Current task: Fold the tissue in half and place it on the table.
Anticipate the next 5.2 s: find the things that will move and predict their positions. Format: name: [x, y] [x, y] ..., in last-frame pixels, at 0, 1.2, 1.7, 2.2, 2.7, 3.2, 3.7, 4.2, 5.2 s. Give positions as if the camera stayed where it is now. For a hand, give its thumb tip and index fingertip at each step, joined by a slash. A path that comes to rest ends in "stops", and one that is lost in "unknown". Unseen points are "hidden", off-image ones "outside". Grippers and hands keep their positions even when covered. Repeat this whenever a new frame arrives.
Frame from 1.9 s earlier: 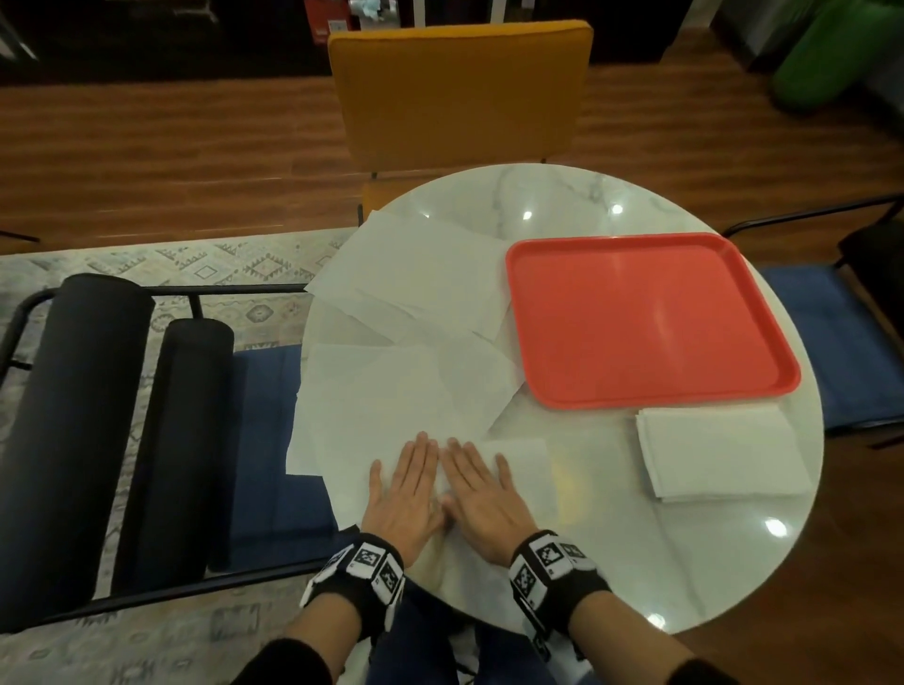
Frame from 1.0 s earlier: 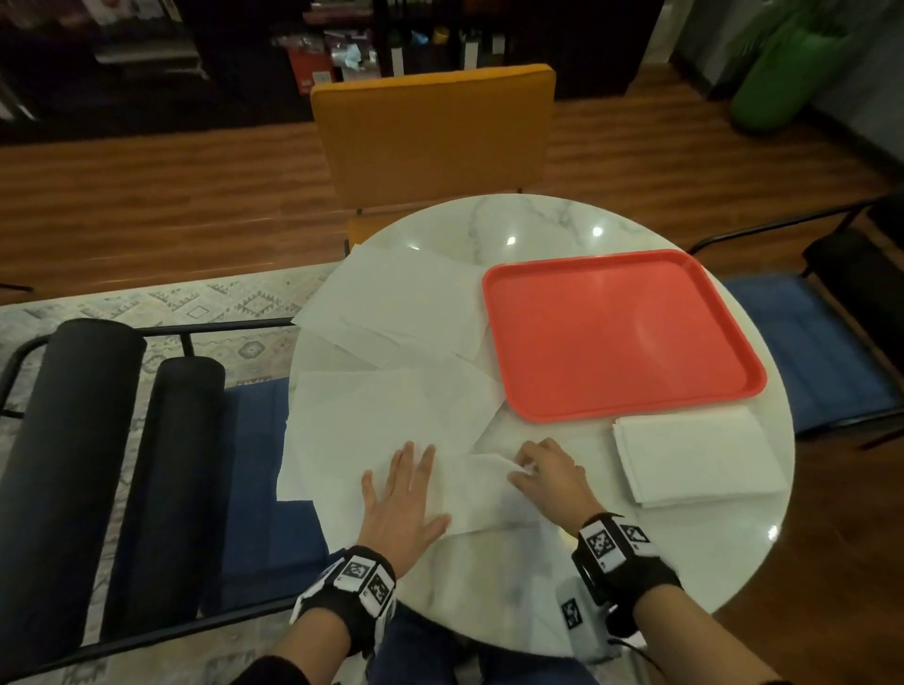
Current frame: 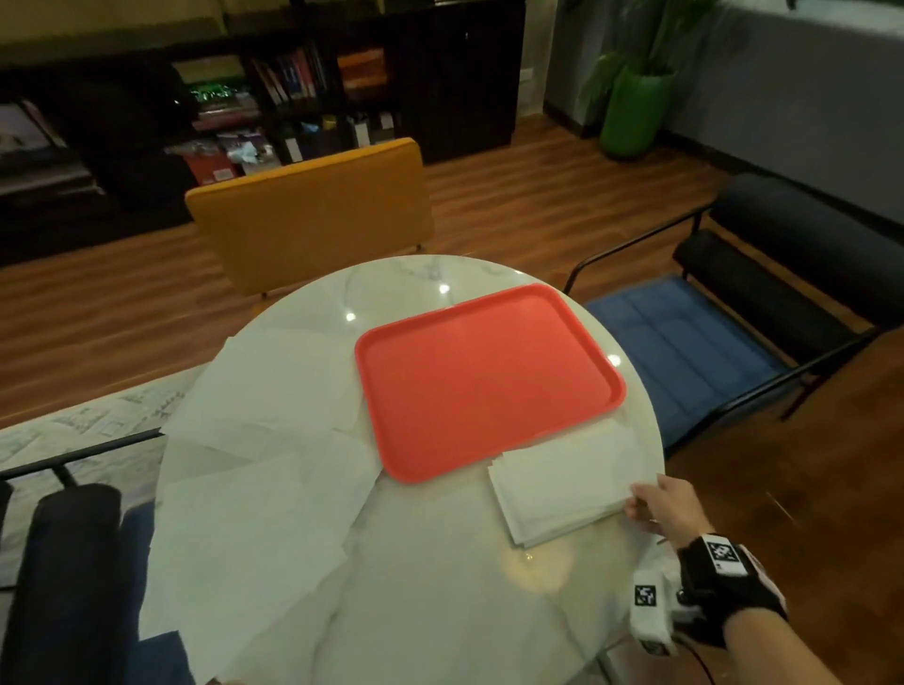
white tissue: [233, 544] [233, 544] [233, 544] [232, 528] [230, 506] [294, 547] [292, 557] [298, 574] [313, 573]

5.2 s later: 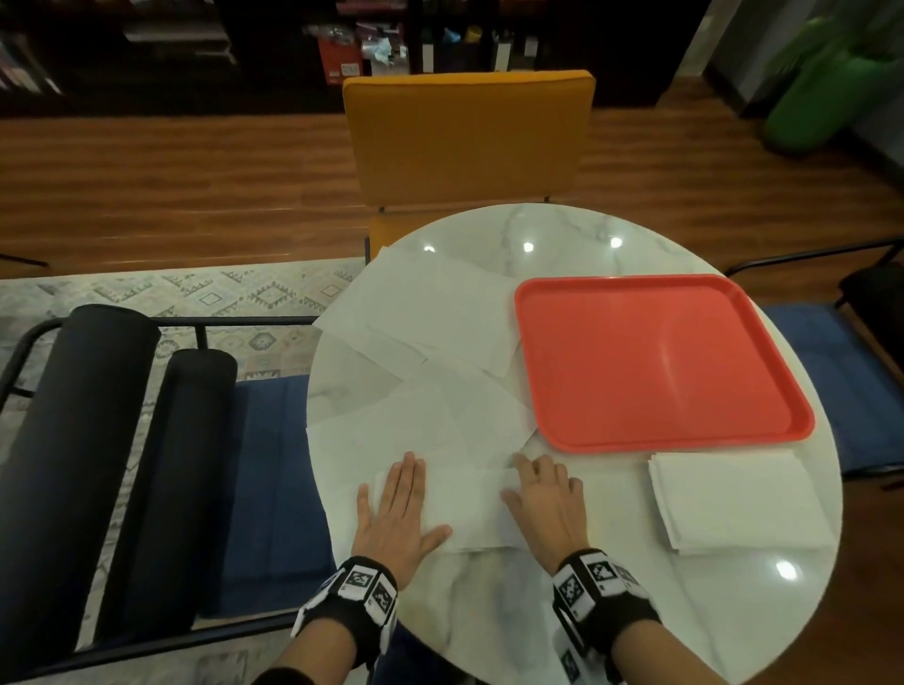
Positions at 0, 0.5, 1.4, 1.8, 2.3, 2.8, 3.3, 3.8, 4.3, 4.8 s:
white tissue: [455, 508] [513, 494] [681, 498] [740, 499] stops
white tissue: [381, 445] [381, 445] [381, 445] [381, 445] [381, 445] [416, 460] [465, 481] [461, 552] [443, 531] [449, 509]
left hand: [443, 509]/[411, 469] [492, 472]/[492, 457] unknown
right hand: [508, 495]/[514, 476] [553, 481]/[566, 485] unknown

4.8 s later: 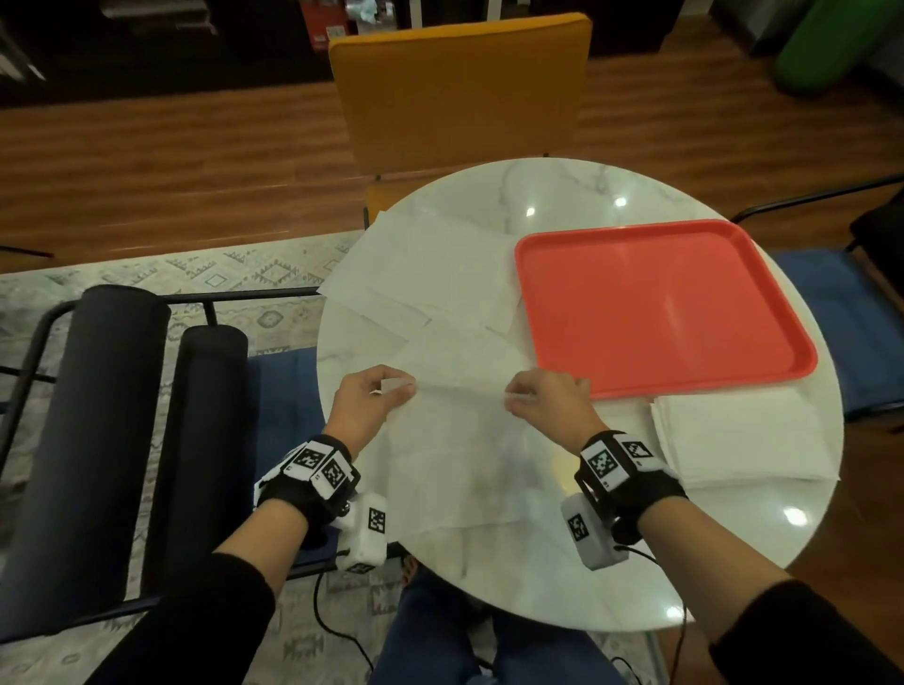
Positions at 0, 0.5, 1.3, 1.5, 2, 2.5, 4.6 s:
white tissue: [459, 455] [468, 446] [461, 454] [478, 453] [486, 457] [613, 437] [736, 433]
left hand: [414, 386]/[414, 383] [418, 463]/[424, 459] [461, 478]/[430, 419] [461, 472]/[427, 428] [441, 438]/[438, 421] [612, 429]/[601, 426] unknown
right hand: [511, 396]/[507, 395] [534, 459]/[529, 461] [475, 460]/[474, 422] [535, 458]/[530, 419] [539, 462]/[536, 417] [647, 445]/[641, 429] unknown

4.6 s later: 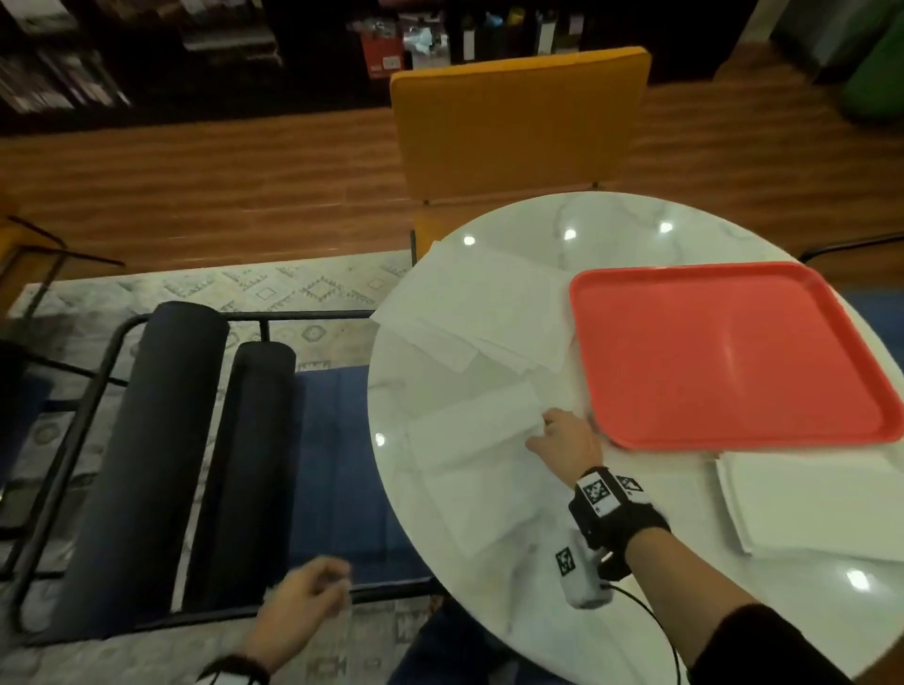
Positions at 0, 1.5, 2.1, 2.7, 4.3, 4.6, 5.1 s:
white tissue: hidden [517, 498] [504, 516] [522, 510] [813, 503] stops

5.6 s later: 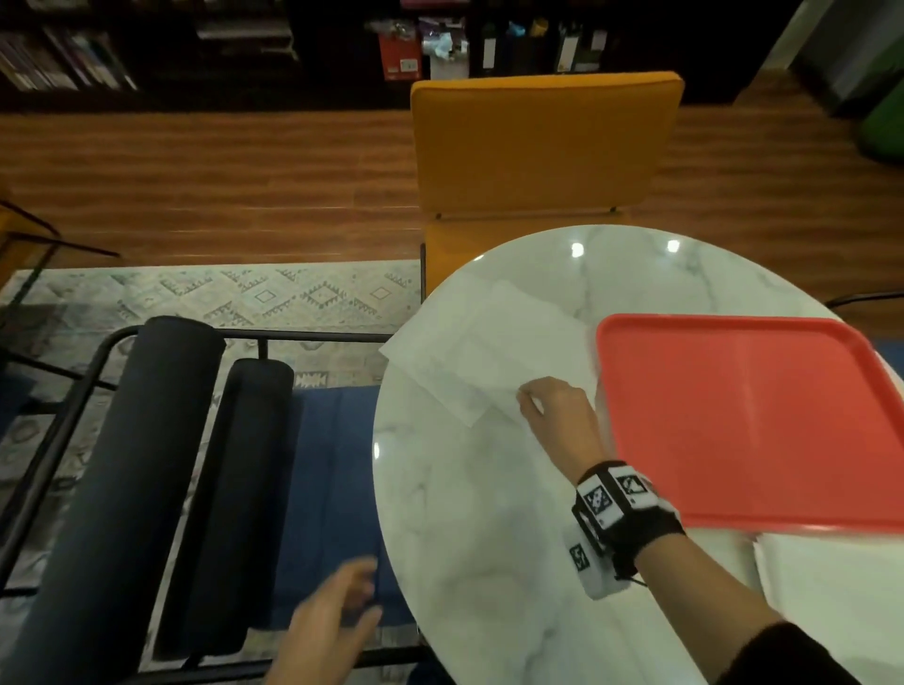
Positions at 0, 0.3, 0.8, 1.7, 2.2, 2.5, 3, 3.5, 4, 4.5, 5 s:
white tissue: [504, 404] [491, 449] [505, 545] [449, 528] [468, 522] [468, 523] [617, 559] [838, 589] [856, 599] stops
white tissue: hidden hidden [517, 357] [517, 357] [517, 357] [517, 357] [517, 357] [517, 357] [517, 357] [517, 357] [518, 415]

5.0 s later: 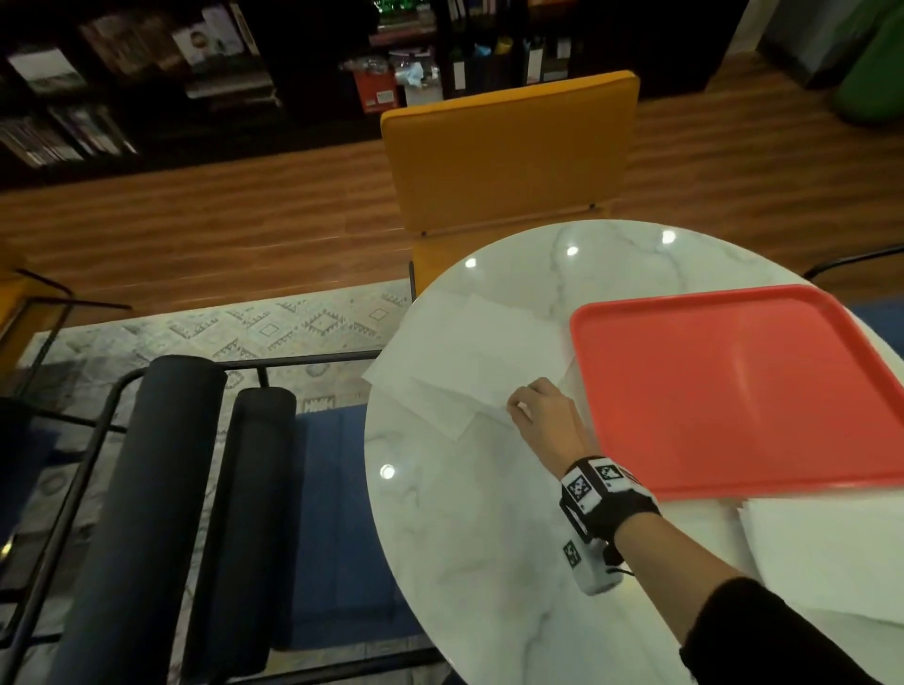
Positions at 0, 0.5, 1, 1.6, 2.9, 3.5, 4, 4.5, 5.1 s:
white tissue: [495, 412] [495, 485] [520, 576] [494, 570] [619, 564] [826, 546] [861, 559] stops
white tissue: hidden [500, 366] [500, 366] [500, 366] [500, 366] [500, 366] [500, 366] [500, 366] [528, 457]

